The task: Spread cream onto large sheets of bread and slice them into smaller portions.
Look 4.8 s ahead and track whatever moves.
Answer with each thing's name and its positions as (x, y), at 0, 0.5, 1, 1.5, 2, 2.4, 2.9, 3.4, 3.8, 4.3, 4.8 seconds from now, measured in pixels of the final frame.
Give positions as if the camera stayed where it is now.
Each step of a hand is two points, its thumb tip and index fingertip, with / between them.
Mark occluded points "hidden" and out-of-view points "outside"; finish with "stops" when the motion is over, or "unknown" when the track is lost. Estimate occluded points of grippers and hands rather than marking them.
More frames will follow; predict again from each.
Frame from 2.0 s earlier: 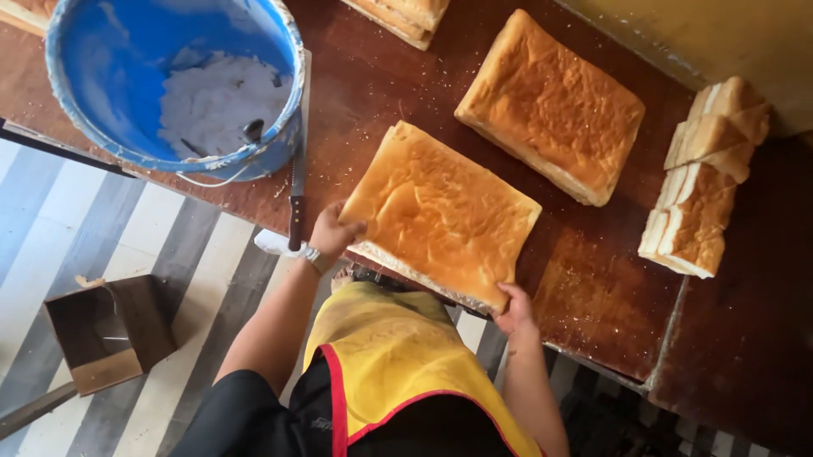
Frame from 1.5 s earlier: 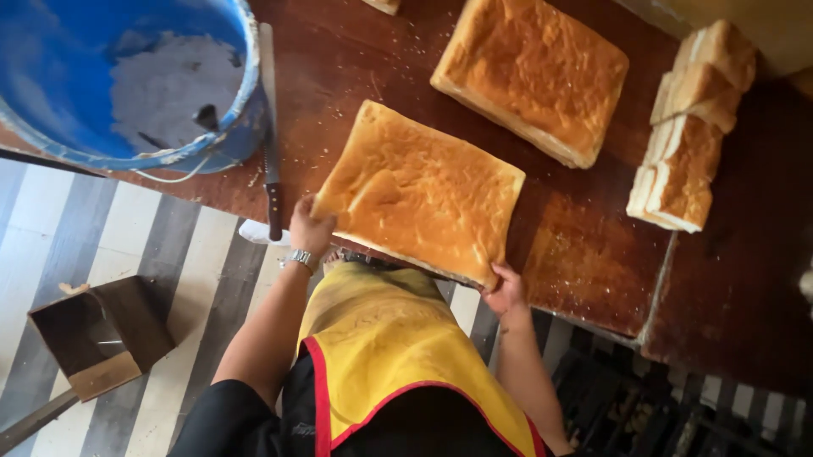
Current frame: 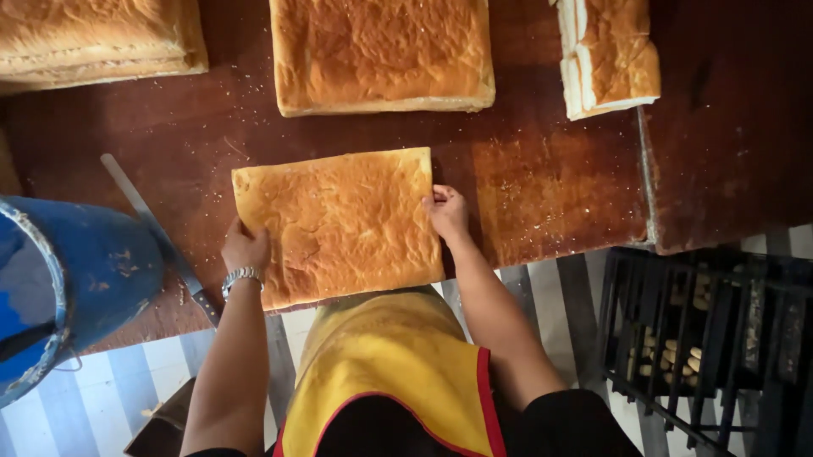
large golden bread sheet: (339, 226) (340, 231) (349, 188) (391, 1) (387, 8) outside (396, 15) (374, 24) (381, 10) (387, 3) (380, 6)
left hand: (262, 225)/(251, 220) (270, 240)/(264, 233) (272, 209)/(262, 175) outside (306, 63)/(288, 63) (326, 64)/(300, 23) (329, 101)/(325, 78) (418, 100)/(431, 77) (312, 96)/(311, 53) (315, 89)/(319, 41) (340, 96)/(352, 58)
right hand: (422, 197)/(430, 188) (410, 220)/(424, 207) (445, 195)/(437, 171) (493, 5)/(478, 19) (482, 52)/(479, 50) (479, 66)/(491, 66) (498, 98)/(503, 95) (474, 95)/(487, 69) (447, 102)/(438, 78) (400, 84)/(392, 64) (374, 76)/(371, 60)

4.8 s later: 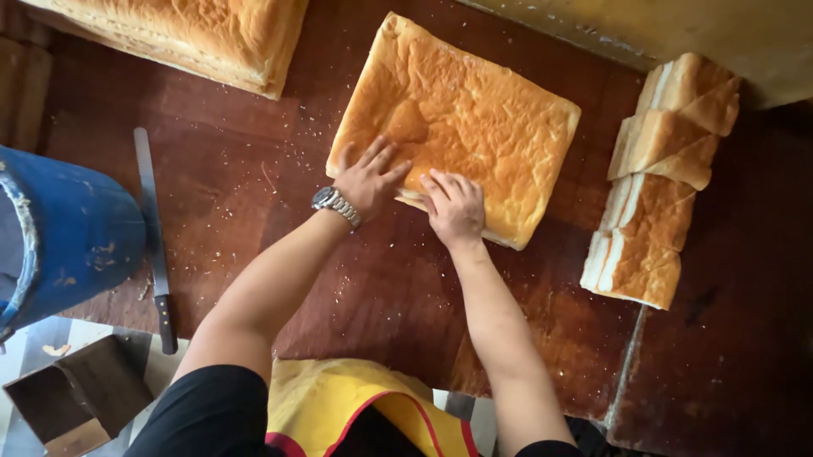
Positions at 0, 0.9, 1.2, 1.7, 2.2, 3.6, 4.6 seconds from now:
large golden bread sheet: (455, 129) (453, 146) (454, 149) (386, 234) (344, 264) (363, 261) (348, 269)
long black-handled bread knife: (155, 240) (155, 240) (155, 240) (155, 240) (155, 240) (155, 240) (127, 258)
left hand: (381, 190)/(408, 161) (369, 122)/(346, 95) (367, 140)/(369, 110) (294, 231)/(300, 222) (277, 234)/(283, 229) (268, 292)/(266, 289) (169, 331)/(149, 319)
right hand: (421, 193)/(424, 177) (548, 185)/(537, 170) (565, 168)/(536, 148) (490, 269)/(472, 237) (502, 249)/(475, 220) (473, 278)/(476, 273) (451, 326)/(429, 294)

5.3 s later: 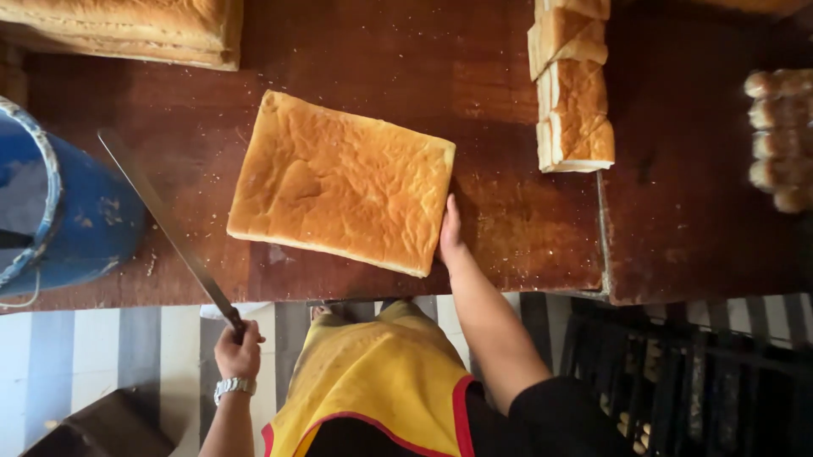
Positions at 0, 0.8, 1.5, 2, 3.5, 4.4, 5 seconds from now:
long black-handled bread knife: (174, 235) (333, 207) (348, 218) (350, 216) (371, 207) (364, 216) (362, 227)
left hand: (251, 320)/(253, 328) (335, 309)/(326, 313) (338, 309)/(330, 309) (333, 311)/(325, 307) (355, 297)/(347, 262) (347, 312)/(346, 270) (347, 317)/(346, 275)
right hand: (452, 195)/(429, 189) (438, 182)/(434, 173) (395, 249)/(383, 233) (402, 247)/(428, 232) (418, 230)/(411, 219) (360, 265)/(372, 202) (364, 264)/(369, 200)

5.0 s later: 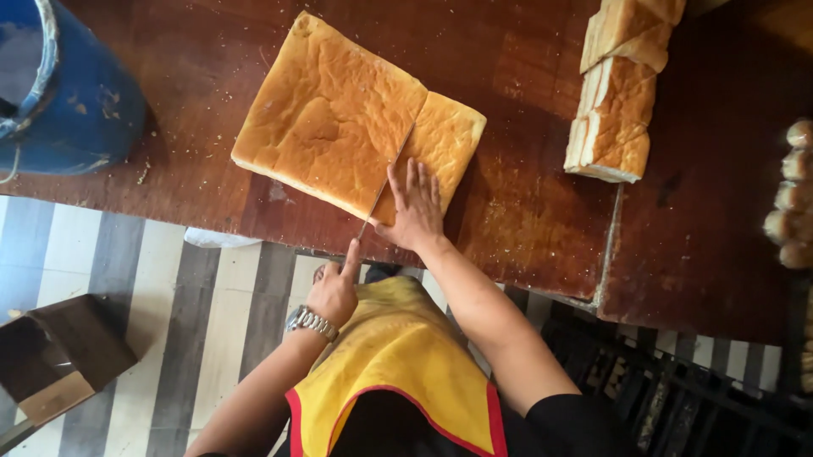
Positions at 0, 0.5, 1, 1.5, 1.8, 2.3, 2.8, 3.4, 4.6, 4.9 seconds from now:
long black-handled bread knife: (385, 187) (374, 213) (373, 216) (365, 213) (384, 172) (376, 211) (340, 227) (335, 238) (406, 195) (412, 167)
left hand: (347, 279)/(354, 235) (350, 281)/(359, 236) (356, 280)/(362, 233) (351, 269)/(356, 223) (370, 232)/(369, 197) (363, 257)/(372, 211) (333, 271)/(338, 232) (321, 292)/(326, 254) (375, 263)/(390, 225) (376, 264)/(373, 218)
right hand: (375, 228)/(395, 161) (375, 230)/(378, 169) (377, 229)/(377, 175) (379, 227)/(374, 172) (378, 223)/(374, 167) (389, 223)/(387, 171) (388, 230)/(372, 188) (383, 226)/(367, 187) (454, 212)/(451, 210) (468, 227)/(465, 223)

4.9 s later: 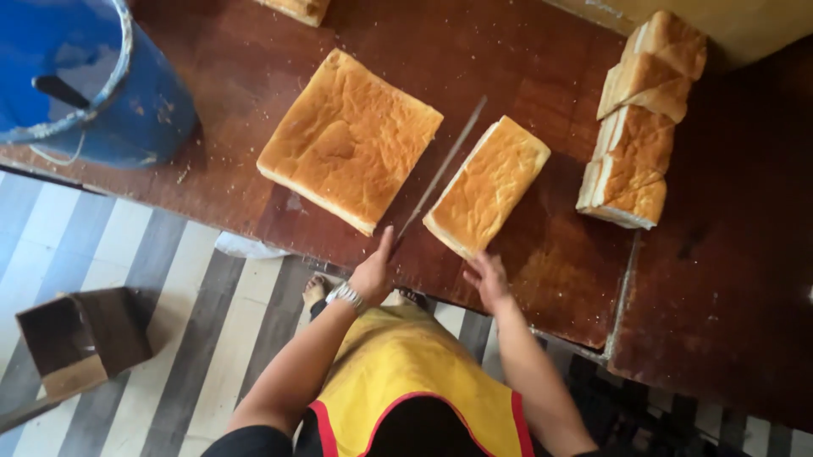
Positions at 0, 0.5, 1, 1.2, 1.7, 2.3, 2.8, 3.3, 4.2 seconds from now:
long black-handled bread knife: (432, 185) (356, 157) (355, 165) (352, 163) (356, 169) (353, 173) (351, 172) (356, 165) (356, 174)
left hand: (389, 273)/(390, 229) (320, 255)/(318, 212) (313, 257)/(311, 216) (315, 261)/(317, 213) (309, 266)/(315, 223) (312, 264)/(320, 219) (316, 251)/(325, 204) (325, 240)/(332, 199) (327, 249)/(335, 204)
right hand: (482, 250)/(480, 246) (422, 301)/(429, 289) (409, 276)/(412, 265) (376, 234)/(382, 214) (334, 222)/(365, 164) (335, 215)/(364, 160) (334, 215)/(359, 158) (333, 208)/(329, 161) (341, 215)/(332, 169)

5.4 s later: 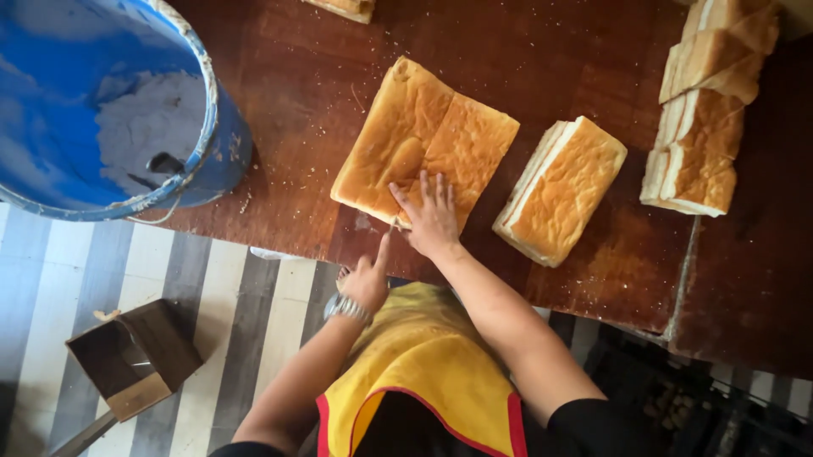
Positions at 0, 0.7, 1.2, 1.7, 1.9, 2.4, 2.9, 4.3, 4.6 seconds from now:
large golden bread sheet: (424, 150) (424, 150) (424, 150) (424, 150) (424, 150) (424, 150) (306, 113) (355, 80) (355, 80)
long black-handled bread knife: (395, 222) (394, 226) (370, 267) (388, 234) (397, 212) (385, 181) (329, 210) (433, 116) (506, 194)
rectangular layered bread portion: (560, 190) (560, 190) (560, 190) (560, 190) (560, 190) (560, 190) (560, 190) (550, 205) (526, 221)
rectangular layered bread portion: hidden hidden hidden (447, 175) (462, 177) (428, 167) (370, 140) (426, 112) (426, 112)
left hand: (377, 278)/(383, 236) (386, 276)/(387, 235) (342, 346)/(347, 306) (363, 298)/(378, 259) (364, 290)/(375, 251) (352, 276)/(345, 250) (322, 307)/(314, 303) (468, 238)/(463, 223) (475, 277)/(467, 270)
right hand: (400, 230)/(390, 183) (404, 226)/(393, 185) (405, 236)/(399, 186) (478, 169)/(503, 166) (494, 173)/(497, 163) (454, 170)/(447, 159) (392, 144)/(383, 139) (584, 206)/(568, 207) (551, 253)/(538, 252)

